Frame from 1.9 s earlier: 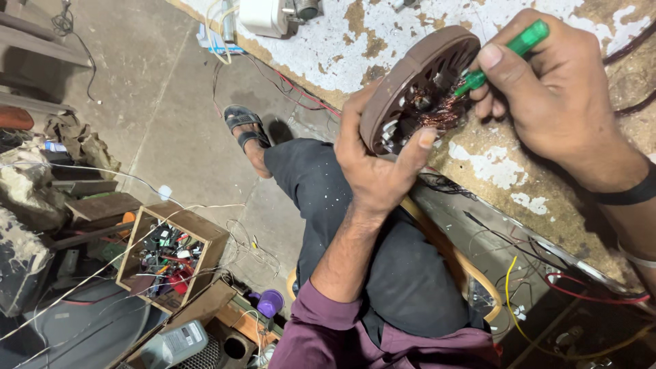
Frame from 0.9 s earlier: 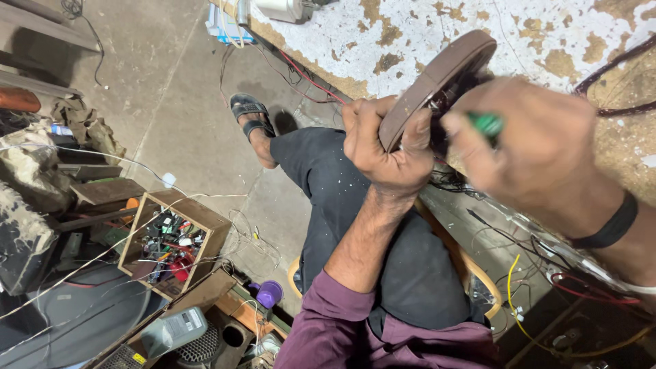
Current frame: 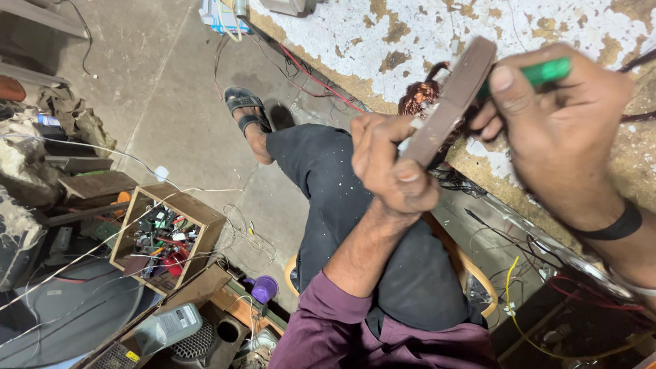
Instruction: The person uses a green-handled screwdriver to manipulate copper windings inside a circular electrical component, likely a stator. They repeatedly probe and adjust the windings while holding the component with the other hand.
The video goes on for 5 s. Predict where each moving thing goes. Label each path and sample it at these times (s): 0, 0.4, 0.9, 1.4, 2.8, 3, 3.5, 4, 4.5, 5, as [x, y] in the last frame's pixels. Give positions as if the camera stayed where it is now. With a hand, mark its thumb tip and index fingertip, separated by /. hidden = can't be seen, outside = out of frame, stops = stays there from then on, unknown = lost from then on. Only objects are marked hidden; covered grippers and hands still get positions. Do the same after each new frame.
round stator with copper windings: [448, 106] [447, 101] [410, 94] [406, 84] [472, 100] [449, 99] [457, 97] [512, 109] [505, 103] [493, 83]
green-handled screwdriver: [497, 85] [470, 135] [552, 42] [511, 69] [544, 59] [502, 81] [521, 71] [534, 50] [509, 70] [494, 75]
left hand: [409, 162]/[418, 125] [417, 159]/[425, 125] [355, 142]/[382, 118] [362, 142]/[381, 102] [476, 160]/[443, 116] [438, 152]/[422, 117] [470, 154]/[436, 111] [557, 183]/[517, 139] [547, 175]/[507, 128] [541, 158]/[497, 100]
right hand: [496, 86]/[493, 90] [452, 123]/[476, 127] [581, 19]/[560, 51] [531, 73]/[525, 69] [527, 57]/[509, 80] [523, 77]/[500, 81] [499, 68]/[488, 70] [566, 34]/[523, 63] [497, 107]/[508, 61] [480, 106]/[480, 83]

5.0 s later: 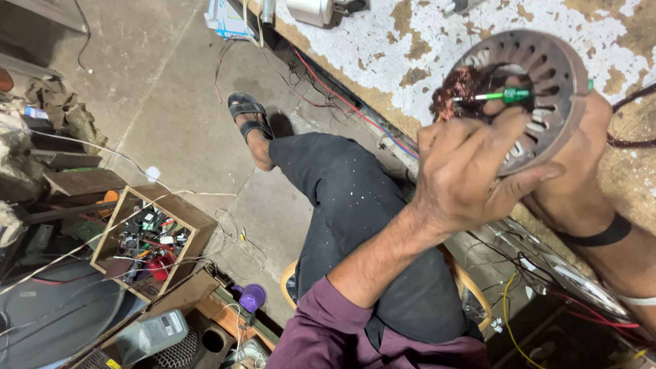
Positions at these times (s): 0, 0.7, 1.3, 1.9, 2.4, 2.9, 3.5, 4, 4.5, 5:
round stator with copper windings: [515, 103] [454, 94] [469, 101] [514, 117] [509, 119] [475, 108] [502, 101] [498, 104] [512, 131] [478, 122]
green-handled screwdriver: [518, 94] [531, 82] [538, 85] [538, 69] [518, 100] [537, 92] [553, 75] [542, 78] [540, 69] [538, 115]
left hand: [556, 178]/[518, 119] [436, 151]/[435, 113] [456, 160]/[446, 122] [549, 190]/[522, 139] [551, 188]/[516, 132] [497, 177]/[467, 128] [535, 172]/[511, 121] [530, 174]/[506, 121] [542, 194]/[515, 156] [496, 177]/[458, 139]
right hand: [503, 123]/[503, 102] [554, 86]/[541, 81] [562, 83]/[556, 82] [559, 48]/[543, 79] [506, 107]/[509, 93] [553, 94]/[545, 88] [571, 77]/[556, 83] [559, 76]/[555, 82] [546, 54]/[531, 85] [524, 122]/[513, 123]

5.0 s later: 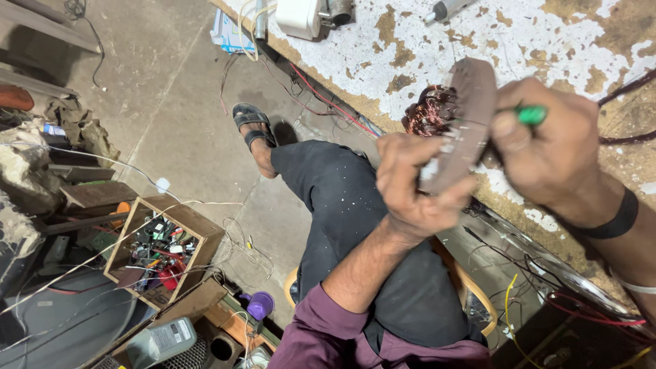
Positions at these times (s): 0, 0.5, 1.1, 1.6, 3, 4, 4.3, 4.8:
round stator with copper windings: [459, 126] [440, 122] [432, 112] [468, 123] [458, 122] [480, 120] [471, 123] [466, 125]
green-handled screwdriver: [518, 117] [561, 76] [526, 104] [538, 80] [488, 152] [556, 89] [543, 74] [511, 122]
left hand: [478, 177]/[442, 143] [436, 167]/[413, 125] [412, 168]/[404, 118] [468, 178]/[445, 124] [452, 181]/[429, 132] [471, 180]/[451, 126] [460, 179]/[442, 127] [449, 183]/[431, 133]
right hand: [502, 124]/[497, 125] [601, 60]/[559, 83] [528, 106]/[524, 93] [556, 41]/[531, 79] [468, 148]/[490, 151] [539, 81]/[537, 100] [566, 39]/[536, 82] [497, 115]/[507, 126]

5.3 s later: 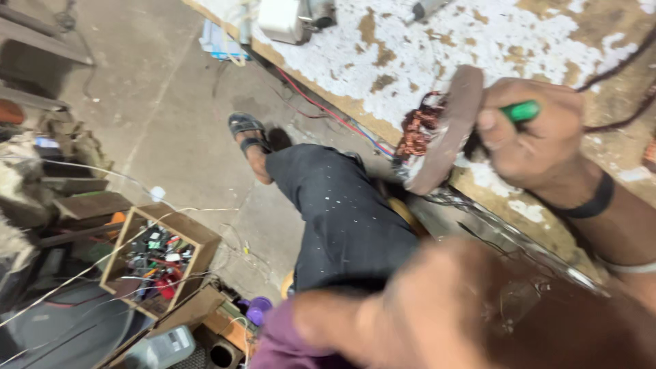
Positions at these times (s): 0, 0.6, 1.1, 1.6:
round stator with copper windings: [443, 130] [440, 112] [432, 135] [416, 118]
green-handled screwdriver: [507, 115] [495, 100] [460, 115] [520, 86]
left hand: [456, 220]/[411, 154] [516, 227]/[447, 168] [438, 170]/[391, 107] [408, 169]/[397, 129]
right hand: [485, 112]/[489, 118] [474, 98]/[479, 110] [452, 109]/[451, 112] [552, 77]/[520, 71]

